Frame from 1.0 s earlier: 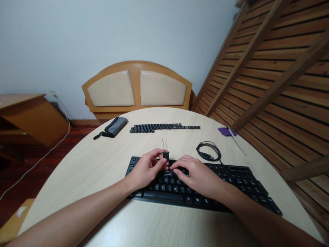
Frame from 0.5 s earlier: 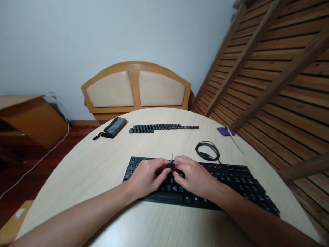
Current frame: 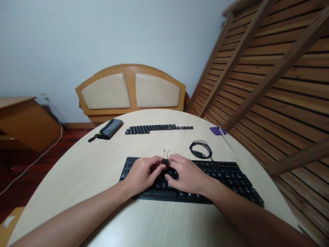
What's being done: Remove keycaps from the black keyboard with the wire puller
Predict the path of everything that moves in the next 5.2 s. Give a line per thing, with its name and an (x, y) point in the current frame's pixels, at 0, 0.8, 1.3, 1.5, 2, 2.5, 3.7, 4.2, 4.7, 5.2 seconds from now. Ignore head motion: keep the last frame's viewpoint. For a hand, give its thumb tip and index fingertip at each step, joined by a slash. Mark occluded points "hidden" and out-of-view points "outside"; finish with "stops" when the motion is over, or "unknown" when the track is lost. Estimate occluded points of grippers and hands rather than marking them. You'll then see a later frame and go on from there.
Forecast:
black binder clip with wire handles: (165, 162) (163, 159) (160, 154) (159, 153) (157, 153) (156, 151) (156, 151) (156, 152) (158, 152) (157, 156)
black keyboard: (189, 180) (189, 180) (189, 180) (189, 180) (189, 180) (189, 180) (189, 180) (189, 180) (189, 180) (179, 182)
black keycap: hidden hidden (165, 168) (164, 167) (160, 169) (162, 151) (150, 131) stops
left hand: (164, 167)/(166, 168) (163, 164)/(165, 165) (163, 157)/(160, 160) (162, 156)/(159, 160) (161, 157)/(157, 160) (158, 154)/(156, 159) (158, 154)/(156, 159) (158, 154)/(157, 159) (159, 155)/(158, 160) (157, 159)/(158, 164)
right hand: (167, 174)/(166, 171) (164, 174)/(167, 171) (165, 170)/(165, 167) (165, 171)/(163, 163) (163, 175)/(161, 170) (164, 153)/(162, 149) (152, 133)/(151, 130) (161, 141)/(159, 134) (173, 184)/(168, 164) (161, 184)/(159, 171)

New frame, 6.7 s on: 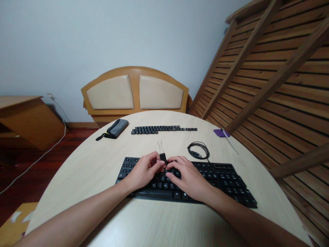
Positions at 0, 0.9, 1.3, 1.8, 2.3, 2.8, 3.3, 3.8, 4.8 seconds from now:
black keyboard: (185, 180) (185, 180) (185, 180) (185, 180) (185, 180) (185, 180) (185, 180) (185, 180) (178, 183)
black keycap: hidden (168, 171) (167, 173) (173, 153) (162, 133) stops
right hand: (168, 174)/(166, 171) (169, 175)/(168, 167) (168, 178)/(166, 173) (173, 155)/(171, 152) (164, 134)/(162, 133) (162, 133)/(160, 131) (161, 133)/(159, 130) (167, 148)/(166, 138) (167, 193)/(165, 171)

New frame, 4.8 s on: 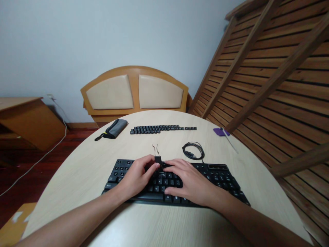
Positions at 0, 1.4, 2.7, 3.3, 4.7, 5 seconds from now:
black binder clip with wire handles: (158, 160) (162, 166) (158, 159) stops
black keycap: hidden hidden (165, 173) (168, 162) (163, 131) (162, 130)
right hand: (166, 193)/(163, 171) (165, 190)/(163, 172) (165, 176)/(163, 172) (169, 164)/(167, 161) (164, 132)/(162, 130) (165, 132)/(162, 128)

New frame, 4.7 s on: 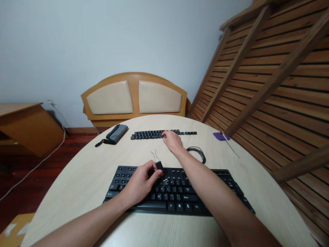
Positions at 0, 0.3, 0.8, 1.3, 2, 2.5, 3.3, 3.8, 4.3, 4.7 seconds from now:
black binder clip with wire handles: (159, 165) (159, 165) (159, 165) (159, 165) (164, 172) (164, 171) (162, 168) (161, 169) (162, 168) (159, 166)
black keyboard: (178, 191) (178, 191) (178, 191) (170, 192) stops
left hand: (161, 170)/(159, 175) (161, 170)/(159, 174) (162, 169)/(160, 174) (162, 170)/(161, 176) (165, 177)/(162, 183) (165, 176)/(161, 182) (164, 173)/(162, 179) (164, 172)/(163, 176) (164, 173)/(161, 179) (163, 171)/(160, 176)
right hand: (165, 137)/(162, 135) (166, 137)/(163, 133) (176, 194)/(168, 170) (171, 205)/(165, 173) (170, 204)/(166, 179) (169, 190)/(166, 180) (167, 186)/(167, 183) (168, 183)/(167, 177) (166, 187)/(164, 182) (170, 184)/(167, 179)

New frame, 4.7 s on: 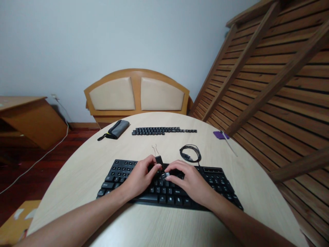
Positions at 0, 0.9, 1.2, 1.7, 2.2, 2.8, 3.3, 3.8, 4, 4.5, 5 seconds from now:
black keycap: (167, 174) (169, 134) (167, 133) (166, 132) (166, 132) (166, 132) hidden hidden hidden (166, 134) (166, 134)
right hand: (168, 177)/(166, 173) (170, 135)/(168, 133) (168, 134)/(166, 132) (168, 134)/(166, 131) (167, 134)/(165, 132) (167, 134)/(165, 132) (163, 136)/(161, 129) (162, 136)/(159, 131) (163, 136)/(160, 129) (174, 183)/(168, 163) (172, 203)/(164, 173)

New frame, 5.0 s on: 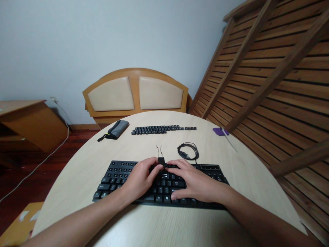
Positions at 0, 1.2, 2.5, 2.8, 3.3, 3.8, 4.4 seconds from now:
black keycap: hidden hidden (164, 174) (164, 175) (172, 149) (170, 132) (168, 131)
right hand: (172, 201)/(164, 171) (166, 180)/(165, 174) (165, 177)/(161, 172) (165, 178)/(162, 175) (173, 151)/(170, 147) (171, 132)/(170, 131) (171, 132)/(168, 130)

